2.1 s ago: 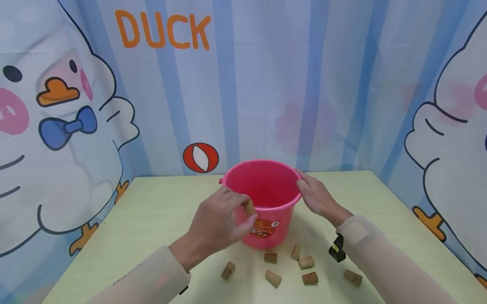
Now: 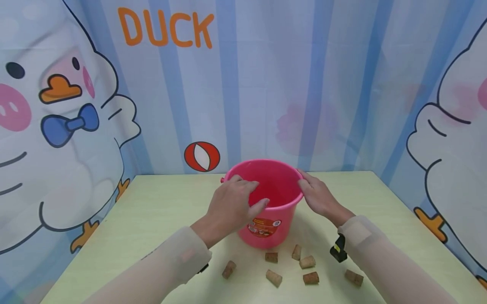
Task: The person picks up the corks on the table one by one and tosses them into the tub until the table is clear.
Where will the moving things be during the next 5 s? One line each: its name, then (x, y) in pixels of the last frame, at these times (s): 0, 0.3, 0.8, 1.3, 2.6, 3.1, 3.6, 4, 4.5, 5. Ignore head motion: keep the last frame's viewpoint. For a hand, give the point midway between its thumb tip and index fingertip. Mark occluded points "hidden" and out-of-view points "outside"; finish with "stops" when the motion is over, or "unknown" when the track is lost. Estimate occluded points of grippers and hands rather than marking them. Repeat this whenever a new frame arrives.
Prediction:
left hand: (261, 193) (260, 191) (256, 195) (252, 199) (241, 218) (242, 230) (239, 244) (237, 255) (234, 261) (232, 261)

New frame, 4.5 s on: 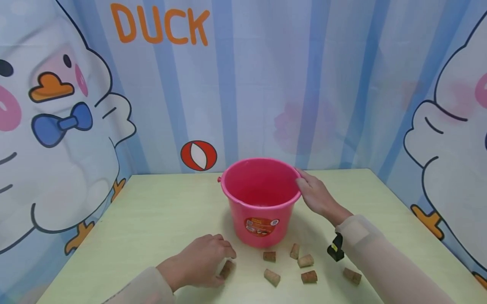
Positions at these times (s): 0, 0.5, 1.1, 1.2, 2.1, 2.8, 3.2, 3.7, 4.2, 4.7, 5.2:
brown cork: (226, 269) (226, 269) (227, 269) (227, 269) (231, 262) (236, 253) (238, 246) (240, 238) (242, 225) (245, 215) (248, 205)
left hand: (232, 261) (229, 261) (227, 262) (228, 262) (234, 260) (238, 252) (242, 244) (245, 235) (246, 219) (248, 211) (248, 205)

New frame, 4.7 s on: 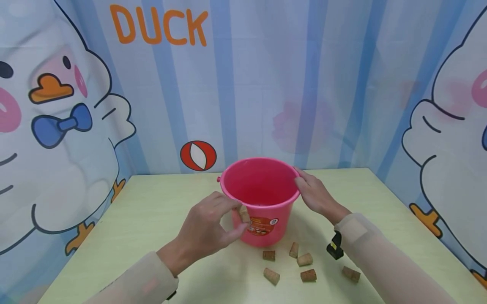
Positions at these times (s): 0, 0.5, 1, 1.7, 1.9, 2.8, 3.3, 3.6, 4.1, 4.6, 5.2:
brown cork: (244, 215) (247, 204) (250, 198) (254, 190) (255, 189) hidden hidden hidden hidden hidden hidden
left hand: (247, 211) (247, 204) (250, 199) (254, 193) (254, 192) (255, 187) (249, 182) (243, 179) (235, 173) (227, 168) (226, 168)

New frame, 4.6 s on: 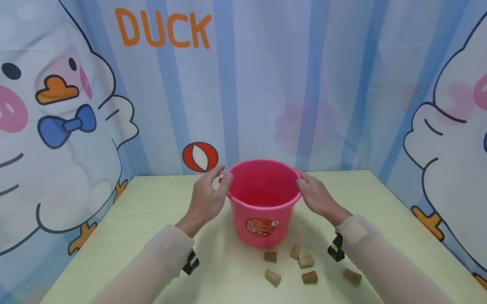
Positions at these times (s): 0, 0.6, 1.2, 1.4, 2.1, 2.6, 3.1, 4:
right hand: (291, 170) (291, 170) (291, 170) (291, 170) (290, 170) (291, 170) (299, 170) (305, 190)

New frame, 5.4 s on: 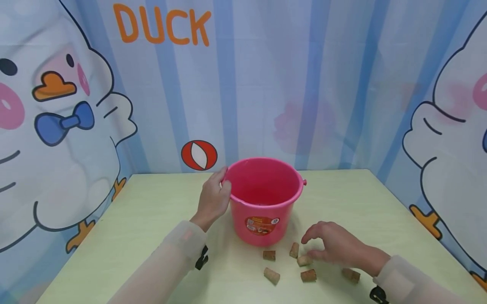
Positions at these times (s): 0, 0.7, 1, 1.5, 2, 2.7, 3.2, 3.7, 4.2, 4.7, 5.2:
pale cork: (304, 260) (304, 260) (304, 259) (304, 248) (302, 234) (303, 214) (302, 201) (294, 189) (283, 184) (280, 186) hidden
right hand: (298, 243) (297, 253) (297, 251) (298, 242) (297, 230) (298, 211) (296, 199) (288, 189) (278, 185) stops

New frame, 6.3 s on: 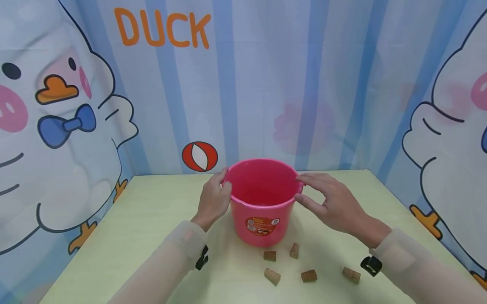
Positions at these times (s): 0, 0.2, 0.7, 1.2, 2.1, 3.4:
right hand: (291, 186) (294, 186) (300, 189) (306, 206) (323, 236) (340, 264)

